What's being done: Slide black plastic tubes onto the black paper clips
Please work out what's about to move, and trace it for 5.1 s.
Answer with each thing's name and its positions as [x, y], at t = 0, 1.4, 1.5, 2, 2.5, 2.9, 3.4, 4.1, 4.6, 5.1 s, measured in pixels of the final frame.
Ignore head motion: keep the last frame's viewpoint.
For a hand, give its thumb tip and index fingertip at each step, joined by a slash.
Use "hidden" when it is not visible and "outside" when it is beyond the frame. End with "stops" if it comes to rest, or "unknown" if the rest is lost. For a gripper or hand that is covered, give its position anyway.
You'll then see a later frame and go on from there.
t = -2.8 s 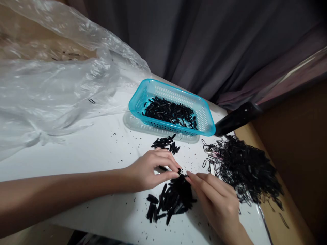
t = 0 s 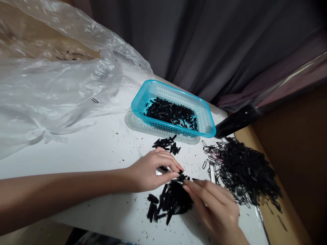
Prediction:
small thin metal blade tool: [186, 181] [189, 175] [189, 175] [188, 178] [194, 177] [193, 177] [190, 176] [186, 177] [185, 177] [184, 179]
short black plastic tube: [182, 178] [181, 176] [180, 175] [180, 176] [177, 170] [176, 172] [177, 171] [177, 174] stops
left hand: [178, 175]/[180, 179] [174, 166]/[168, 169] [174, 166]/[169, 169] [176, 173]/[174, 183] [178, 174]/[171, 182] [179, 182]/[172, 182] [179, 180]/[183, 163] [179, 181]/[181, 174] [179, 182]/[180, 174] [178, 181]/[181, 177]
right hand: [191, 187]/[185, 184] [193, 179]/[187, 179] [194, 179]/[188, 180] [194, 182]/[187, 178] [198, 182]/[192, 175] [198, 182]/[191, 175] [194, 182]/[187, 173] [191, 184]/[185, 177] [190, 183]/[185, 179] [189, 185]/[184, 183]

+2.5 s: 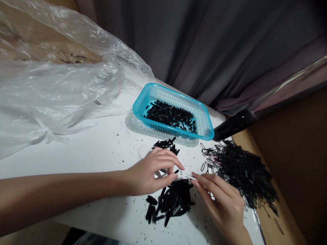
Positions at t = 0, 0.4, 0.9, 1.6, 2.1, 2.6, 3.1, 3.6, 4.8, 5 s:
small thin metal blade tool: [193, 178] [192, 179] [189, 178] [185, 179] [184, 179] [183, 181] [186, 177] stops
left hand: [177, 175]/[170, 183] [178, 183]/[171, 184] [178, 181]/[182, 165] [178, 183]/[180, 176] [178, 183]/[179, 175] [177, 183]/[180, 179] [177, 181]/[184, 164] [177, 180]/[182, 170] stops
right hand: [197, 184]/[191, 176] [197, 184]/[190, 177] [192, 183]/[186, 175] [190, 185]/[184, 178] [189, 184]/[184, 180] [188, 186]/[183, 184] [192, 183]/[186, 179] [189, 184]/[184, 180] [188, 184]/[183, 179] [189, 181]/[185, 179]

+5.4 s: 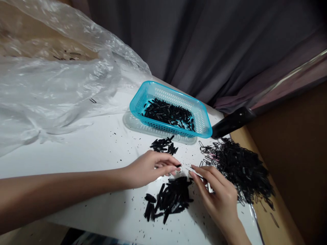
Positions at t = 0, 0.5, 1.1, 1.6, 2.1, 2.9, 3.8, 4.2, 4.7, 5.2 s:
small thin metal blade tool: [193, 171] [191, 174] [186, 174] [184, 174] [183, 174] [183, 175] [185, 180] [191, 175] [190, 174] [187, 176]
short black plastic tube: [178, 166] [176, 165] [177, 169] [176, 171] [177, 172] [176, 172] [178, 178] [177, 169] [176, 150] hidden
left hand: [177, 168]/[180, 167] [178, 171]/[182, 164] [178, 174]/[178, 170] [178, 176]/[176, 175] [174, 172]/[178, 176] [176, 173]/[175, 177] [174, 177]/[176, 180] [174, 169]/[178, 170] [173, 162]/[177, 155] [170, 161]/[176, 159]
right hand: [195, 175]/[190, 169] [193, 178]/[188, 171] [188, 179]/[183, 173] [189, 179]/[185, 175] [189, 179]/[184, 175] [189, 180]/[184, 175] [189, 184]/[183, 186] [196, 180]/[189, 178] [192, 178]/[187, 175] [190, 181]/[184, 181]

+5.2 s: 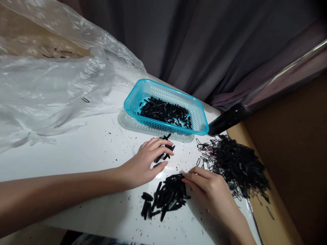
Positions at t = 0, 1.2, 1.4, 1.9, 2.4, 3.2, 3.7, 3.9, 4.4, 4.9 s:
left hand: [166, 160]/[173, 157] [172, 174]/[174, 179] [173, 174]/[176, 178] [173, 174]/[178, 178] [173, 177]/[178, 183] [173, 174]/[175, 176] [173, 173]/[175, 176] [173, 174]/[175, 177] [171, 175]/[176, 178] [173, 169]/[175, 174]

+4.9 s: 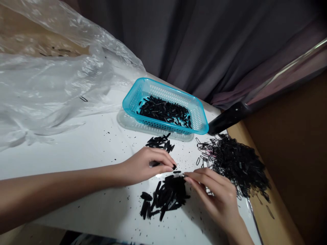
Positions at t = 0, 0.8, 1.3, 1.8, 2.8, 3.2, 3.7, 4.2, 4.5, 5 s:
small thin metal blade tool: [182, 175] [184, 171] [180, 175] [181, 174] [191, 174] [188, 173] [179, 179] [184, 174] [182, 174] [180, 172]
short black plastic tube: [177, 172] [177, 172] [176, 171] [172, 169] [167, 151] hidden hidden hidden hidden hidden
short black plastic tube: hidden hidden hidden hidden hidden hidden [175, 177] [173, 170] stops
left hand: [172, 169]/[174, 174] [169, 156]/[160, 162] [172, 173]/[170, 179] [169, 171]/[164, 181] [167, 156]/[159, 162] [168, 158]/[160, 163] [171, 179]/[170, 179] [170, 169]/[166, 179] [170, 163]/[166, 180] [172, 170]/[168, 187]
right hand: [191, 180]/[184, 179] [187, 173]/[183, 174] [187, 178]/[183, 171] [187, 178]/[183, 171] [194, 177]/[188, 174] [190, 177]/[185, 175] [183, 184]/[178, 180] [188, 178]/[183, 173] [187, 178]/[183, 171] [187, 178]/[181, 171]

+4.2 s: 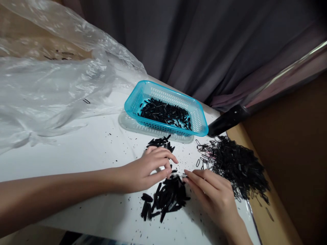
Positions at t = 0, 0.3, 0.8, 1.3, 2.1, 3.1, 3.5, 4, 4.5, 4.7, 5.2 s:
small thin metal blade tool: [184, 176] [183, 175] [180, 173] [180, 176] [178, 174] [182, 176] [184, 174] [187, 174] [180, 176] [178, 176] [177, 177]
left hand: [170, 170]/[166, 181] [171, 164]/[166, 181] [173, 171]/[168, 188] [173, 171]/[169, 188] [173, 171]/[175, 182] [174, 178]/[175, 171] [172, 173]/[181, 171] [173, 175]/[177, 169] [173, 179]/[174, 175] [173, 180]/[175, 177] [173, 182]/[174, 178]
right hand: [188, 180]/[184, 174] [187, 179]/[183, 172] [188, 179]/[181, 173] [185, 180]/[180, 172] [185, 180]/[181, 173] [187, 181]/[182, 175] [190, 180]/[184, 173] [192, 178]/[186, 171] [186, 181]/[180, 175] [185, 180]/[179, 175] [184, 182]/[178, 179]

